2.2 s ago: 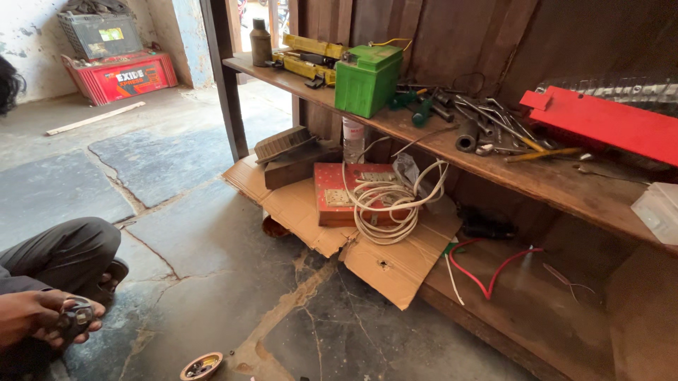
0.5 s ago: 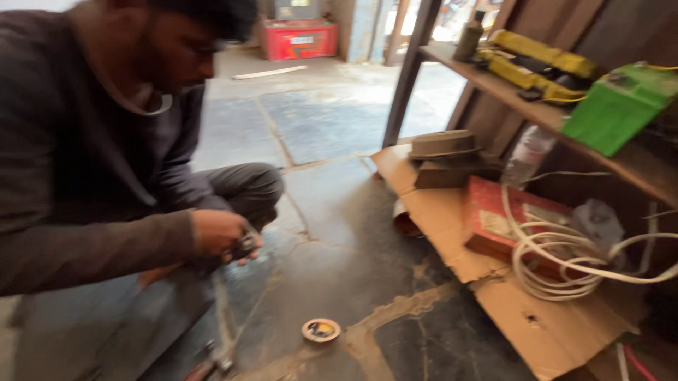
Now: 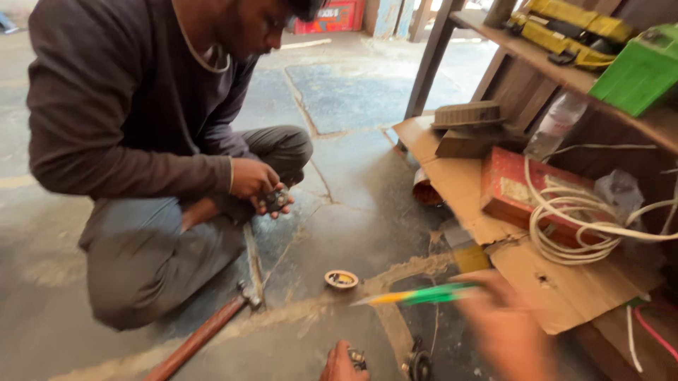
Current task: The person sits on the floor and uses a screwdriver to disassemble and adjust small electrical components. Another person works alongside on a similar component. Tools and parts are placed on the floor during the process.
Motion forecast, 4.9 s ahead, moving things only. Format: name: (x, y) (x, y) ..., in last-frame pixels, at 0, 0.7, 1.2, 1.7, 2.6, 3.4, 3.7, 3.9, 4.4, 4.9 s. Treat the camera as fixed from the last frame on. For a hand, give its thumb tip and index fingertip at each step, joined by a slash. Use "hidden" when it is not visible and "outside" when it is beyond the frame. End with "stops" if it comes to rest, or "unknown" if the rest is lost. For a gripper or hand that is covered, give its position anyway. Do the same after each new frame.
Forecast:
black-handled screwdriver with yellow shaft: (472, 262) (416, 338) (373, 364) (374, 369) (420, 326) (364, 360) (367, 364) (367, 363) (387, 344) (369, 368)
green-handled screwdriver with yellow shaft: (415, 296) (320, 225) stops
round metal horn body with terminals: (356, 360) (348, 348) (338, 350) (343, 354) (334, 348) (334, 350) (334, 351) (336, 350) (332, 352) (338, 356)
left hand: (360, 368)/(347, 341) (360, 362)/(340, 337) (351, 361)/(334, 338) (353, 365)/(337, 341) (348, 356)/(327, 340) unknown
right hand: (470, 294)/(471, 279) (413, 347)/(421, 327) (376, 375)/(376, 356) (375, 380)/(375, 359) (422, 326)/(415, 315) (367, 368)/(366, 352) (372, 369)/(363, 358) (377, 370)/(364, 358) (384, 353)/(386, 340) (375, 377)/(366, 365)

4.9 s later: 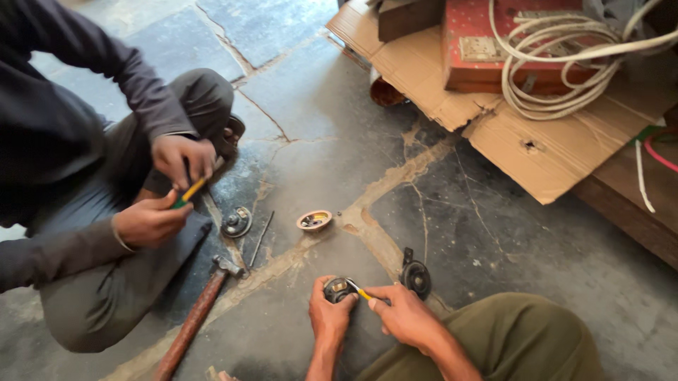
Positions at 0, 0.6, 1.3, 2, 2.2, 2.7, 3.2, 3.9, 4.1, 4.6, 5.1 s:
right hand: (371, 302)/(363, 292) (381, 298)/(369, 288) (377, 296)/(374, 285) (378, 305)/(377, 292) (379, 304)/(376, 290) (378, 307)/(374, 291) (378, 305)/(377, 290) (370, 298)/(370, 282) (383, 305)/(381, 290) stops

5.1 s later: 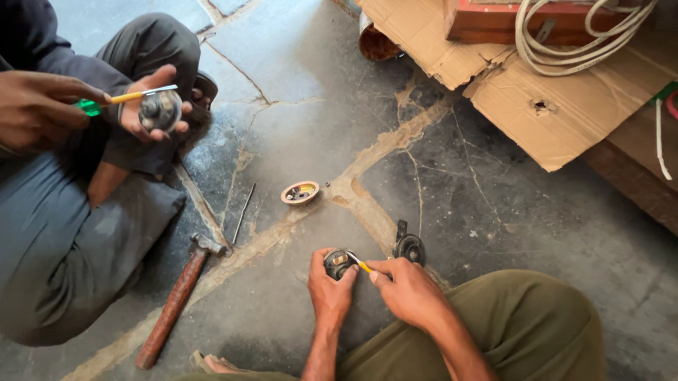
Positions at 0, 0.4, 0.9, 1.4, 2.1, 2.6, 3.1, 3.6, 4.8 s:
black-handled screwdriver with yellow shaft: (367, 268) (365, 249) (366, 268) (359, 254) (361, 267) (355, 265) (357, 259) (354, 269) (351, 270)
round metal horn body with terminals: (338, 264) (332, 265) (338, 262) (345, 263) (333, 261) (327, 255) (305, 259) (322, 262) (322, 261)
left hand: (352, 267)/(334, 254) (352, 265)/(328, 258) (354, 262)/(332, 250) (356, 265)/(334, 253) (351, 260)/(324, 251) (344, 253)/(316, 245) (318, 266)/(300, 247) (335, 269)/(320, 248) (339, 263)/(314, 250)
right hand: (375, 276)/(369, 264) (368, 270)/(369, 253) (372, 277)/(369, 262) (358, 273)/(358, 259) (366, 273)/(362, 261) (359, 273)/(358, 261) (360, 276)/(360, 259) (361, 279)/(357, 264) (356, 277)/(353, 265)

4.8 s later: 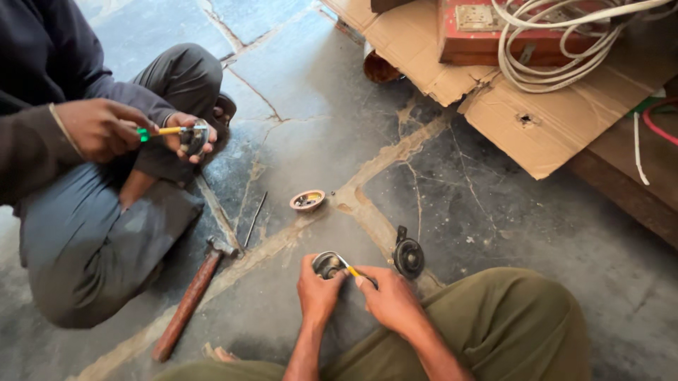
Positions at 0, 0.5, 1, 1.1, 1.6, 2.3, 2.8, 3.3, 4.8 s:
black-handled screwdriver with yellow shaft: (355, 273) (359, 271) (358, 280) (358, 281) (378, 250) (351, 274) (351, 248) (348, 272) (360, 257)
round metal horn body with terminals: (328, 267) (322, 272) (327, 268) (328, 270) (328, 266) (263, 267) (306, 258) (311, 265) (320, 283)
left hand: (344, 269)/(321, 256) (318, 260)/(313, 258) (316, 268)/(312, 263) (324, 270)/(321, 263) (337, 269)/(327, 255) (266, 262)/(269, 246) (317, 262)/(311, 244) (325, 269)/(311, 251) (329, 275)/(310, 267)
right hand: (359, 278)/(357, 268) (362, 279)/(368, 264) (360, 286)/(363, 282) (360, 288)/(363, 282) (378, 264)/(385, 256) (361, 288)/(363, 273) (354, 264)/(355, 243) (359, 279)/(348, 268) (358, 267)/(359, 253)

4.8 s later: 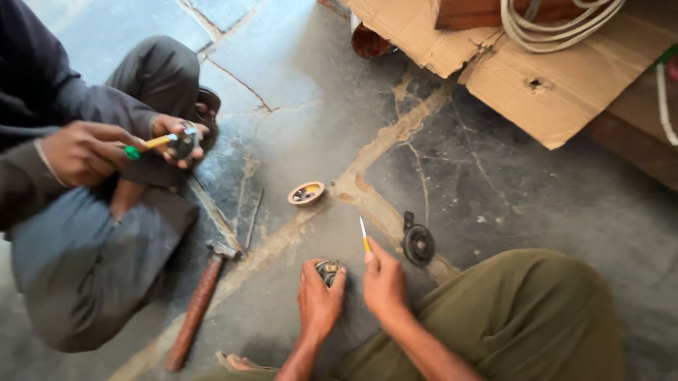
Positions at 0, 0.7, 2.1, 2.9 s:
black-handled screwdriver with yellow shaft: (368, 244) (355, 280) (356, 275) (356, 262)
round metal horn body with terminals: (328, 275) (326, 271) (334, 269) (339, 264)
left hand: (337, 266)/(317, 260) (343, 284)/(318, 260) (346, 288)/(325, 260) (351, 284)/(327, 256)
right hand: (366, 255)/(366, 241) (360, 285)/(353, 270) (357, 280)/(355, 263) (356, 295)/(360, 255)

